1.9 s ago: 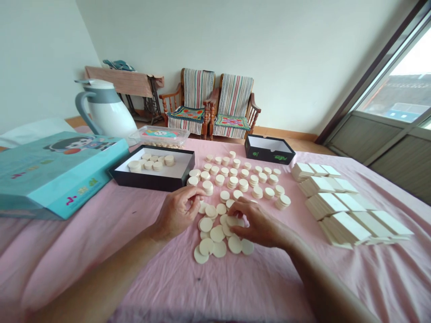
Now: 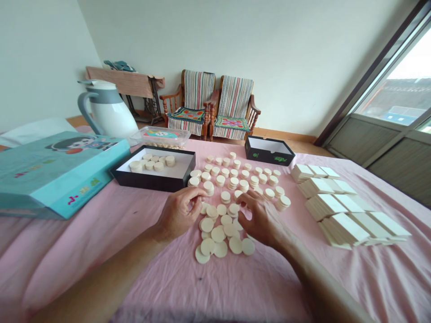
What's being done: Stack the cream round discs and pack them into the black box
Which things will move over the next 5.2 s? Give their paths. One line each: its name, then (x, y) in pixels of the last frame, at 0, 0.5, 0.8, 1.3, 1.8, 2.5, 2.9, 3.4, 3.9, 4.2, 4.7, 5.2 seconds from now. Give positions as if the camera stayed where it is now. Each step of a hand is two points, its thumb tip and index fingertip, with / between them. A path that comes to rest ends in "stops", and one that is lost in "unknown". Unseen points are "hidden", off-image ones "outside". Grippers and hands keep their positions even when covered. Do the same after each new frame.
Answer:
cream round disc: (234, 208) (234, 209) (233, 211) (231, 193) (226, 194) (222, 190) hidden hidden hidden hidden hidden hidden
cream round disc: hidden hidden hidden (221, 210) (221, 210) (221, 210) (221, 210) (223, 208) (222, 191) (223, 191) (223, 191) hidden
cream round disc: hidden hidden hidden hidden hidden hidden hidden hidden (220, 210) (220, 210) (221, 209) (228, 187)
right hand: (242, 211)/(238, 209) (237, 212)/(238, 213) (235, 214)/(237, 214) (238, 199)/(227, 189) (233, 201)/(221, 188) (225, 196)/(217, 184) (228, 202)/(220, 195) (222, 210)/(211, 204) (227, 194)/(223, 190) (228, 195)/(222, 191) (223, 213)/(222, 212) (229, 190)/(227, 189)

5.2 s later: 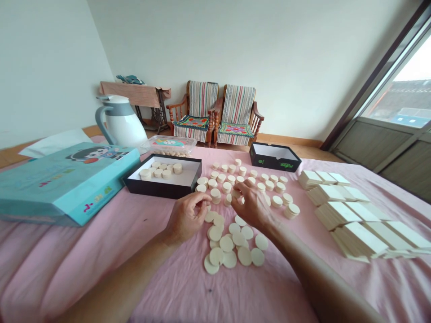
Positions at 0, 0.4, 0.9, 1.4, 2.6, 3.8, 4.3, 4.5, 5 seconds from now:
cream round disc: hidden hidden (238, 218) (235, 215) (239, 196) (235, 195) (233, 193) stops
left hand: (205, 202)/(211, 202) (205, 202)/(211, 202) (205, 203)/(211, 203) (205, 202)/(212, 202) (202, 199)/(206, 194) stops
right hand: (237, 197)/(234, 196) (231, 197)/(231, 195) (246, 219)/(244, 221) (239, 218)/(236, 214) (241, 201)/(239, 196) (234, 198)/(234, 192) (237, 198)/(229, 190) (238, 201)/(229, 190) (237, 204)/(231, 194)

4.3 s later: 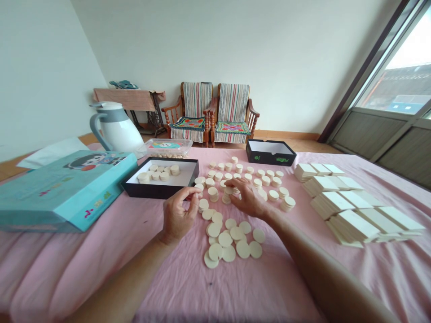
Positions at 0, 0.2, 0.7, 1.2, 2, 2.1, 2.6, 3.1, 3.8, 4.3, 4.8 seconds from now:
cream round disc: hidden hidden hidden hidden (216, 217) (216, 217) (219, 218) (230, 202) (243, 196) stops
right hand: (233, 195)/(226, 188) (235, 198)/(225, 188) (234, 201)/(228, 192) (228, 210)/(222, 206) (233, 199)/(228, 200) (228, 208)/(225, 208) (219, 223)/(220, 219) (236, 207)/(230, 202) (244, 199)/(236, 194) (232, 212)/(223, 208) (226, 217)/(227, 214)

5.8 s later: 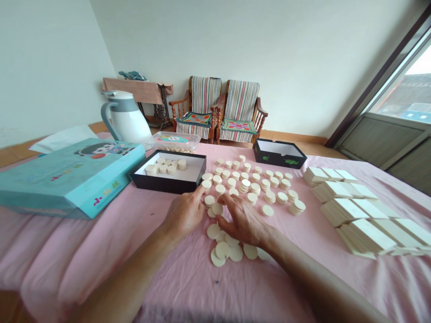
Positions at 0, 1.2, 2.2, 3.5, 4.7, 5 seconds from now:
cream round disc: (218, 208) (209, 196) (211, 200) stops
left hand: (202, 202)/(209, 196) (213, 201)/(215, 193) (213, 204)/(215, 197) (208, 192)/(208, 192) stops
right hand: (223, 216)/(220, 208) (226, 206)/(222, 197) (223, 216)/(218, 208) (236, 219)/(220, 216) (227, 215)/(220, 208) (232, 217)/(218, 207)

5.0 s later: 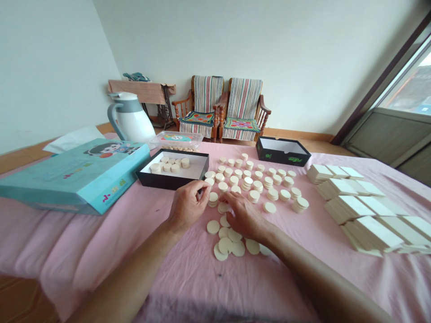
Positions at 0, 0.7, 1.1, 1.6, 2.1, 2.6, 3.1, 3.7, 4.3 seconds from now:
cream round disc: hidden (225, 221) (225, 221) (225, 203) stops
left hand: (210, 189)/(211, 191) (211, 189)/(212, 191) (211, 189)/(211, 190) (212, 194)/(215, 196) (208, 186)/(211, 192) (196, 182)/(200, 188) (195, 181)/(199, 189) (196, 181)/(200, 189) (202, 185)/(202, 192)
right hand: (234, 214)/(221, 203) (227, 210)/(222, 198) (236, 221)/(227, 219) (238, 223)/(224, 223) (237, 224)/(229, 220) (227, 204)/(227, 205) (232, 206)/(223, 201) (232, 207)/(218, 203) (225, 209)/(222, 201)

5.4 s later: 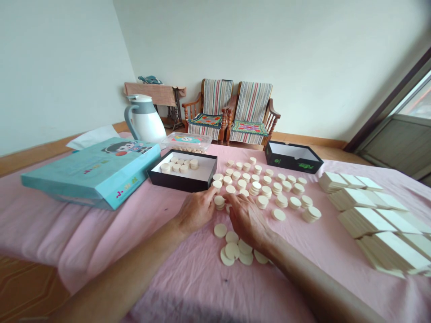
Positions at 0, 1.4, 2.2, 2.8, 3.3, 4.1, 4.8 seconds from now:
cream round disc: (220, 231) (220, 231) (223, 219) (232, 205) (232, 205) hidden hidden
left hand: (212, 200)/(220, 198) (207, 192)/(212, 192) (207, 191)/(213, 192) (207, 193)/(213, 192) (225, 208)/(228, 208) (256, 236)/(267, 243) (249, 213)/(250, 219)
right hand: (236, 210)/(224, 201) (237, 213)/(229, 205) (228, 225)/(223, 219) (238, 206)/(233, 197) (276, 223)/(269, 223) (280, 222)/(279, 229) (280, 221)/(281, 230)

